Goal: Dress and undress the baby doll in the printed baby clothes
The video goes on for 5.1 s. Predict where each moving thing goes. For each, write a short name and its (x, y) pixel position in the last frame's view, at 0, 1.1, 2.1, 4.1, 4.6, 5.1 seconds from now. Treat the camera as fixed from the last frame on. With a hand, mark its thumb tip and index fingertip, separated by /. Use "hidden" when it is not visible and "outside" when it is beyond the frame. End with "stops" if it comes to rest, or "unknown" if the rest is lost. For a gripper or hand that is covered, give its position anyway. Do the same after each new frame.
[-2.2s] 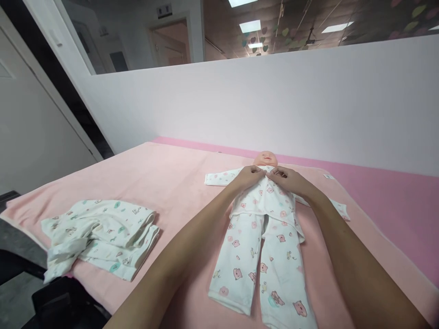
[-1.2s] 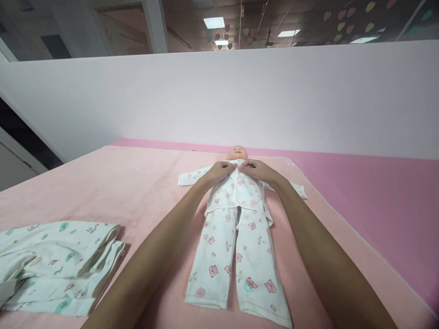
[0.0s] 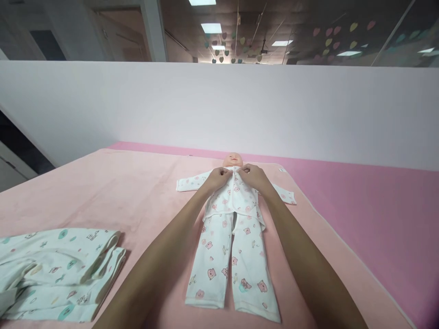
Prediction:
white baby shirt with pink print: (233, 194) (235, 192) (235, 192) (234, 195) (235, 188) (259, 195)
right hand: (238, 171)/(238, 172) (234, 166)/(237, 168) (235, 168)/(238, 169) (235, 166)/(236, 169) (241, 218)/(238, 208) (304, 210)/(314, 223)

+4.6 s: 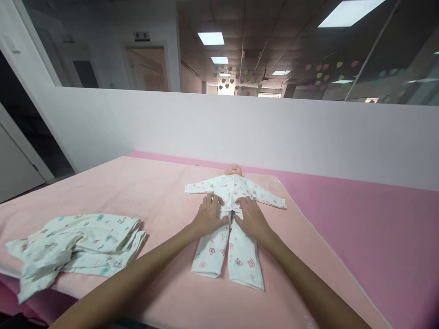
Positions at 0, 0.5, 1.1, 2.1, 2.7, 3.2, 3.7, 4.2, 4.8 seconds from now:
white baby shirt with pink print: (233, 188) (251, 195) (255, 205) stops
white baby pants with pink print: (228, 245) (228, 245) (230, 229) (229, 242) (229, 244) (227, 245) (226, 253) (226, 261) (220, 319)
left hand: (226, 216)/(223, 205) (185, 191)/(183, 199) (233, 196)/(225, 182) (228, 210)/(219, 207) (226, 230)/(219, 215) (224, 239)/(216, 222) (214, 266)/(212, 237) (211, 279)/(204, 255) outside/(194, 308)
right hand: (237, 214)/(235, 206) (288, 210)/(294, 220) (239, 194)/(245, 184) (237, 213)/(246, 210) (235, 232)/(245, 221) (233, 241)/(243, 228) (237, 272)/(243, 244) (245, 289)/(250, 266) outside

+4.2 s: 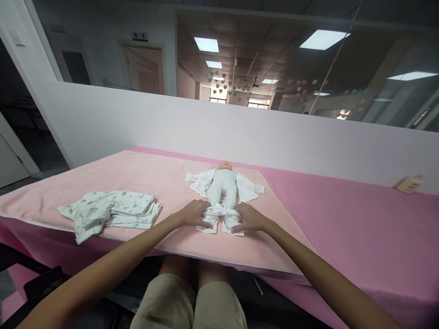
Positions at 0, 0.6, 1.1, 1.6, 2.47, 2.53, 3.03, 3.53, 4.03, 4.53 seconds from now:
white baby shirt with pink print: (241, 186) (241, 186) (241, 186) (241, 186) (241, 186) (241, 186) (241, 186) (241, 186) (207, 185) (210, 186)
white baby pants with pink print: (221, 218) (219, 240) (225, 212) (227, 190) (228, 194) (228, 196) (208, 184) (133, 181) stops
left hand: (212, 226)/(206, 214) (212, 243)/(204, 234) (224, 165)/(216, 178) (225, 150)/(223, 147) (235, 141)/(228, 139) (240, 136)/(233, 140) (200, 133)/(199, 131) (125, 173)/(115, 172) (213, 180)/(211, 173) (209, 177)/(210, 172)
right hand: (233, 230)/(237, 219) (231, 240)/(237, 242) (249, 175)/(252, 188) (255, 164)/(269, 167) (242, 142)/(248, 134) (236, 142)/(243, 132) (250, 160)/(256, 150) (236, 180)/(238, 179) (214, 175)/(214, 172) (211, 178)/(212, 175)

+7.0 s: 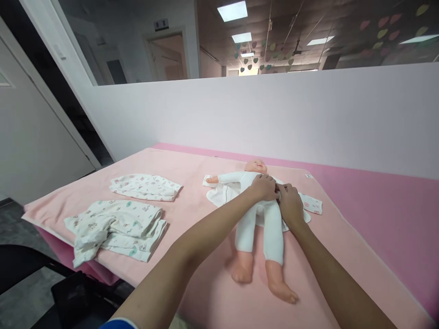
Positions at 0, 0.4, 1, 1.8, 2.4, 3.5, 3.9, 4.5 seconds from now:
baby doll with white cloth body: (258, 192) (256, 191) (253, 193) (252, 195) (253, 195) outside outside outside
white baby shirt with pink print: (230, 193) (231, 198) (276, 209) (279, 214) (279, 214) (279, 214) (279, 214) (257, 205)
left hand: (277, 193)/(275, 185) (278, 189)/(274, 184) (273, 188)/(269, 177) (267, 185)/(267, 172) (227, 184)/(223, 178) (397, 234)/(371, 214) (320, 220)/(319, 211) unknown
right hand: (279, 193)/(275, 188) (281, 193)/(278, 187) (284, 193)/(289, 188) (289, 190)/(294, 179) (277, 198)/(286, 199) unknown

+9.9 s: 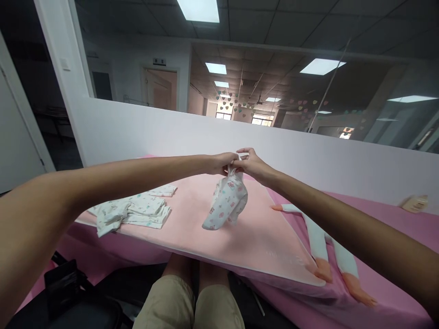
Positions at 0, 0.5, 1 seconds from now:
white baby shirt with pink print: (228, 198) (217, 186) (154, 179)
left hand: (241, 163)/(240, 166) (214, 158)/(215, 156) unknown
right hand: (231, 166)/(239, 152) (240, 177)/(252, 164) (236, 199)/(241, 198)

